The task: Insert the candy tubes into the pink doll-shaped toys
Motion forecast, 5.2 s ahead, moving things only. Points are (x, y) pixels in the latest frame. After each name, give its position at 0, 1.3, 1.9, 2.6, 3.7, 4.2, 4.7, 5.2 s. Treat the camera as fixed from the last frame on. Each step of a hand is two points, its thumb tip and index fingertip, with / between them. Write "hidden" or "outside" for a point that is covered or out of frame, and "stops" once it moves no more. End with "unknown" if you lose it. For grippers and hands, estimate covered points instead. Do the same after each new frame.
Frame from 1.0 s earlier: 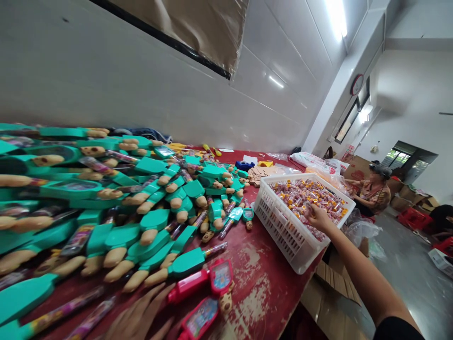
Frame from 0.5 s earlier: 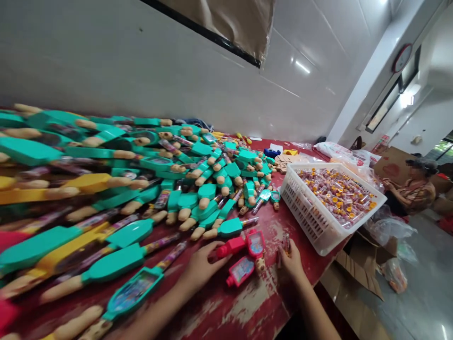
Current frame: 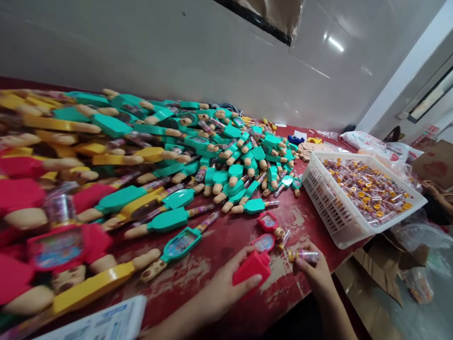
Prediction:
pink doll-shaped toy: (252, 269) outside (239, 330) (249, 308) (164, 200) stops
pink doll-shaped toy: (263, 244) (263, 244) (263, 244) (263, 244) (263, 244) (262, 249) (246, 246) (231, 250)
candy tube with yellow cap: (304, 256) (286, 327) (284, 317) (273, 312) hidden (128, 201) stops
candy tube with yellow cap: (285, 240) (285, 240) (285, 240) (285, 240) (275, 258) (294, 273) (268, 267) (255, 262)
left hand: (263, 274)/(258, 252) outside/(259, 299) outside/(257, 302) (232, 320)/(257, 297) (220, 238)/(214, 219) (265, 246)/(269, 234) (254, 239)/(255, 229) (238, 246)/(229, 226)
right hand: (295, 262)/(297, 255) outside/(282, 336) (275, 337)/(283, 319) (274, 283)/(277, 323) (274, 260)/(273, 252) (297, 272)/(285, 271) (259, 274)/(267, 259) (249, 272)/(254, 251)

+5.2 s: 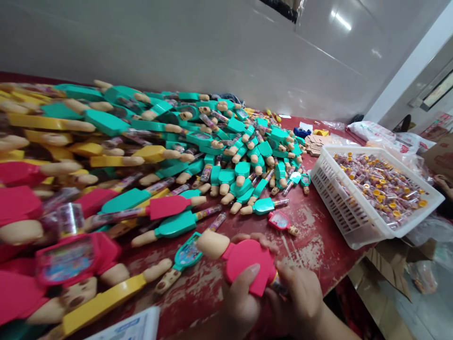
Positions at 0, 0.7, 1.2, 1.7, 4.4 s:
pink doll-shaped toy: (248, 265) (262, 255) (268, 254) hidden hidden
pink doll-shaped toy: (280, 221) (280, 221) (280, 221) (280, 221) (262, 252)
candy tube with yellow cap: (280, 287) (292, 276) (292, 286) (296, 281) hidden
left hand: (257, 262)/(244, 236) (269, 252)/(267, 238) (277, 255)/(274, 239) unknown
right hand: (270, 289)/(273, 266) (274, 277)/(276, 277) (285, 267)/(280, 282) (280, 285)/(285, 266) unknown

